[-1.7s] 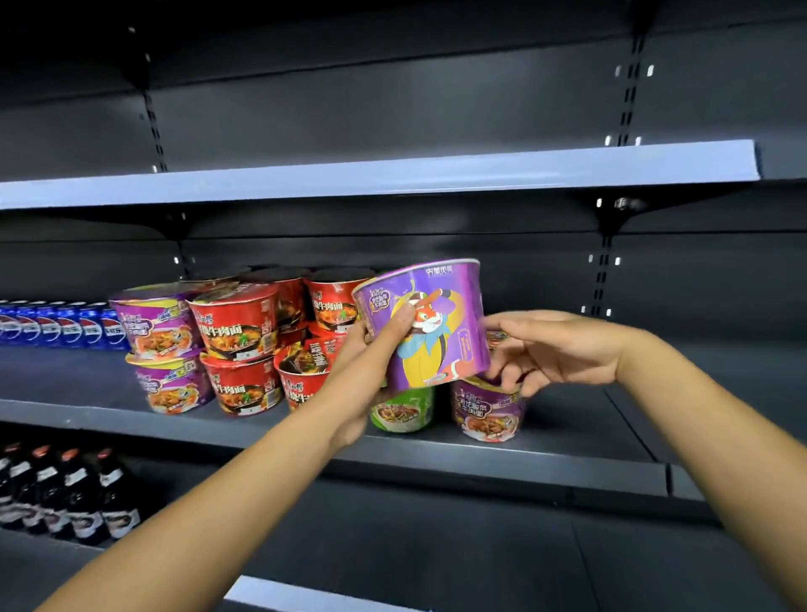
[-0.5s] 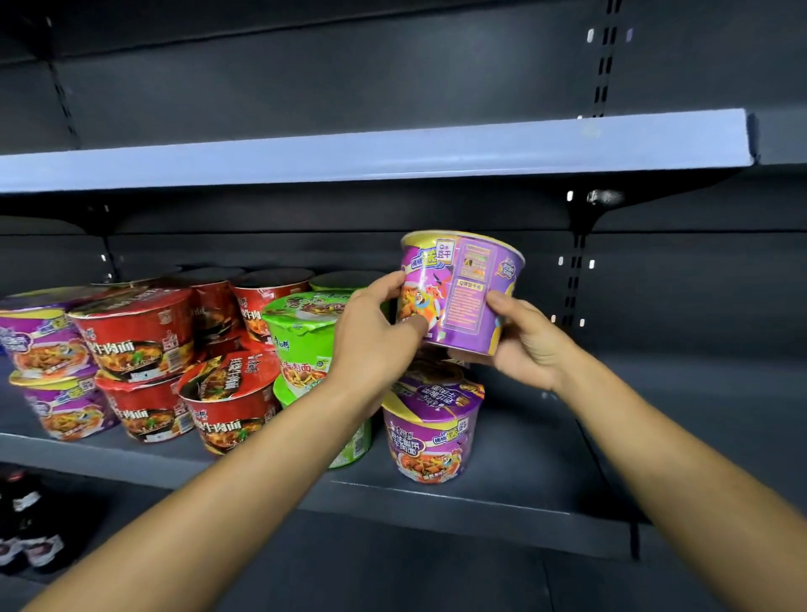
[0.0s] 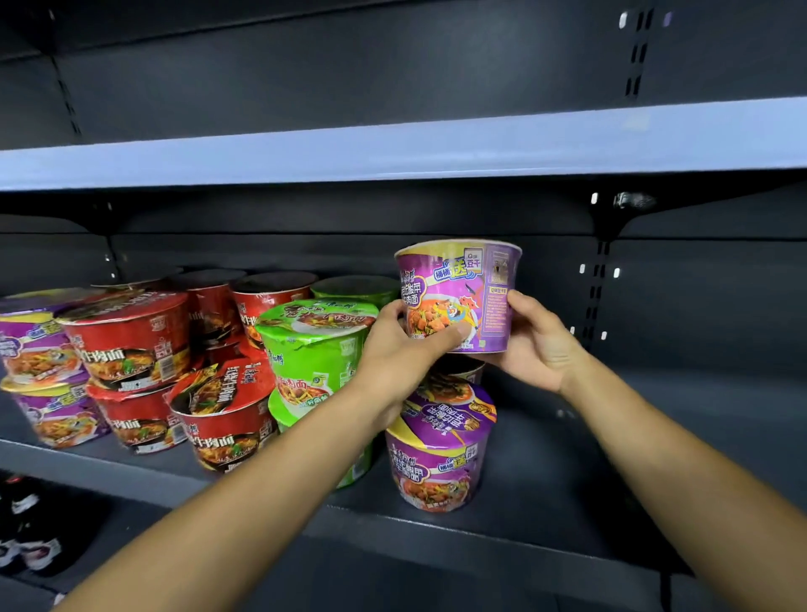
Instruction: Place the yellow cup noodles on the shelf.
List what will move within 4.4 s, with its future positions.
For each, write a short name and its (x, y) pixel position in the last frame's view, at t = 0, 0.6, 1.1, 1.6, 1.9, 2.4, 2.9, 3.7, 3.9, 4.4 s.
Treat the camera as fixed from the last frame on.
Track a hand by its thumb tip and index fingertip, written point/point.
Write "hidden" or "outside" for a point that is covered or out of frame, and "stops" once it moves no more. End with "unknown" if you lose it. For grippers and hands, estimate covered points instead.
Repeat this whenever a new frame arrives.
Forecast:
purple cup noodles: (458, 297) (456, 316) (450, 319) (450, 320) (450, 322) (442, 330) (439, 327) (441, 333) (436, 338) (412, 370)
left hand: (465, 334)/(430, 311) (471, 345)/(418, 323) (455, 352)/(419, 328) (453, 357)/(417, 335) (453, 367)/(420, 343) (439, 415)/(424, 382) (431, 456)/(432, 412) (413, 454)/(416, 405) (392, 471)/(399, 433) outside
right hand: (500, 299)/(457, 293) (456, 327)/(452, 308) (458, 333)/(454, 300) (466, 335)/(458, 304) (475, 336)/(477, 323) (461, 346)/(487, 312) (450, 306)/(452, 299) (447, 328)/(464, 302) (449, 343)/(459, 305) (365, 549)/(350, 554)

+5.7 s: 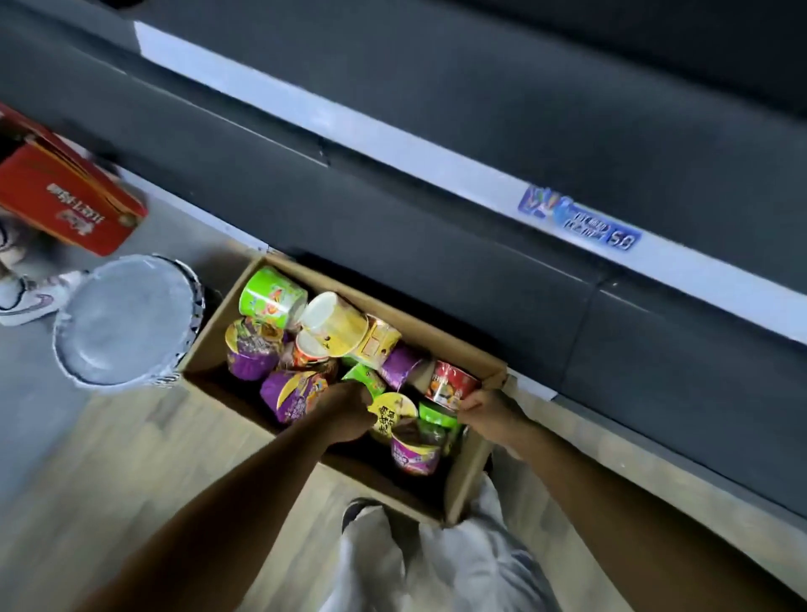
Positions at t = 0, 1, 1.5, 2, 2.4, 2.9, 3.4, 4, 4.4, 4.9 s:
purple cup noodles: (416, 448) (417, 450) (424, 430) (445, 405) (467, 371) (743, 84) hidden hidden hidden hidden
left hand: (377, 417)/(369, 405) (407, 430)/(403, 435) (429, 406)/(421, 412) (406, 379)/(410, 380) (423, 344)/(440, 303) unknown
right hand: (452, 413)/(456, 411) (431, 429)/(427, 444) (444, 405)/(444, 418) (478, 379)/(473, 391) (520, 329)/(509, 345) (722, 42)/(677, 111) unknown

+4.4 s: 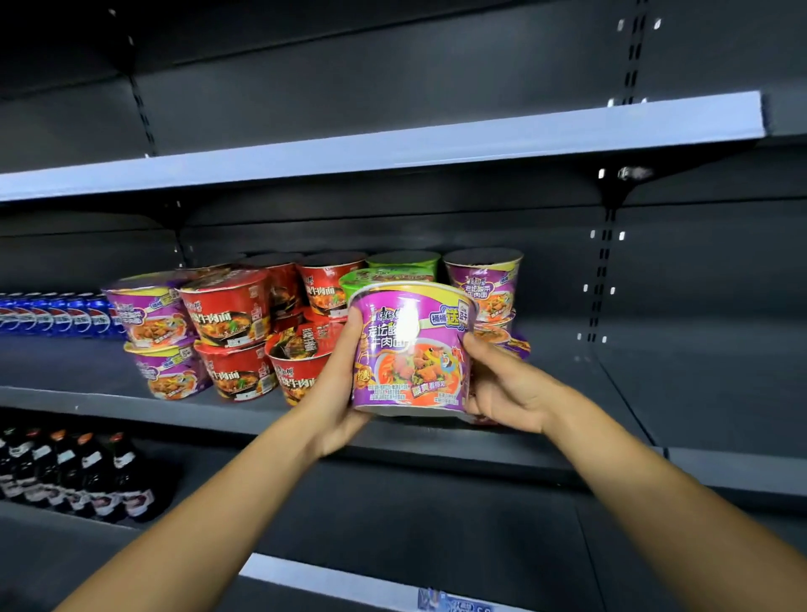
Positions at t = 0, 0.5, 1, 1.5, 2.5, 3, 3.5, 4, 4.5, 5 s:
purple cup noodles: (411, 348) (462, 323) (479, 323) (480, 320) (477, 317) (477, 317) (487, 303) stops
left hand: (364, 310)/(415, 328) (429, 289)/(441, 302) (439, 298)/(459, 289) (461, 282)/(461, 281) (451, 277)/(476, 293) (448, 299)/(452, 316) (412, 395)/(412, 401) (323, 575)/(326, 577) outside outside
right hand: (462, 349)/(425, 342) (514, 316)/(478, 305) (523, 318)/(509, 289) (526, 303)/(507, 283) (518, 303)/(502, 282) (522, 311)/(518, 295) (520, 357)/(520, 352) (411, 536)/(402, 537) outside outside

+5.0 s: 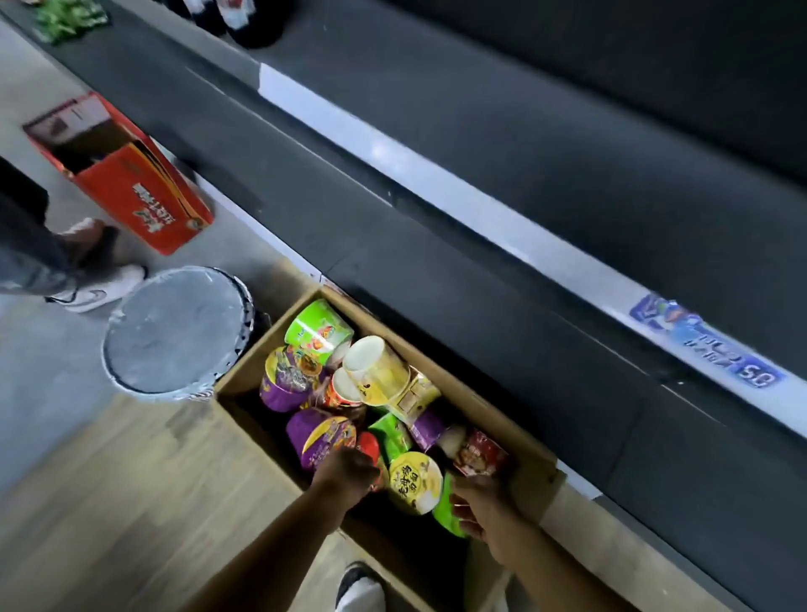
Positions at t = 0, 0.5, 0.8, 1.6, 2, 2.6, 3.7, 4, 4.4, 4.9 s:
yellow cup noodles: (415, 482) (416, 478) (414, 481) (440, 489) (496, 419) hidden hidden hidden hidden hidden
left hand: (374, 472)/(370, 476) (412, 482)/(404, 487) (412, 487)/(416, 489) (422, 485)/(405, 477) (454, 439)/(445, 416) unknown
right hand: (454, 490)/(452, 490) (434, 461)/(440, 453) (424, 472)/(425, 459) (459, 466)/(472, 460) (525, 410)/(549, 405) unknown

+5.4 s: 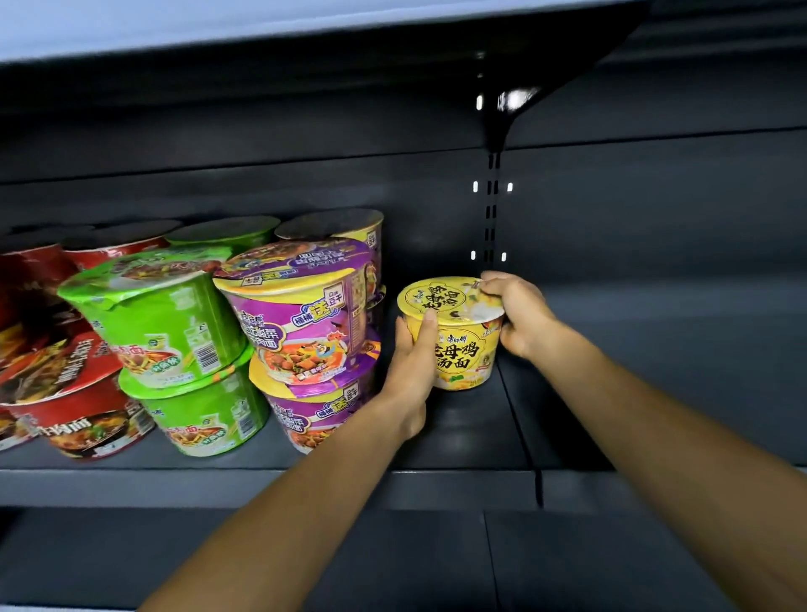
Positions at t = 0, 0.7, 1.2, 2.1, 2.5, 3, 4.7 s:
yellow cup noodles: (453, 333) (436, 324) (437, 321) (439, 329) stops
left hand: (431, 310)/(414, 307) (422, 300)/(405, 310) (424, 295)/(407, 315) (424, 408)/(432, 411) (233, 546)/(219, 594) outside outside
right hand: (479, 290)/(475, 275) (460, 288)/(459, 278) (460, 289)/(458, 276) (474, 349)/(461, 351) (283, 492)/(267, 506) outside outside

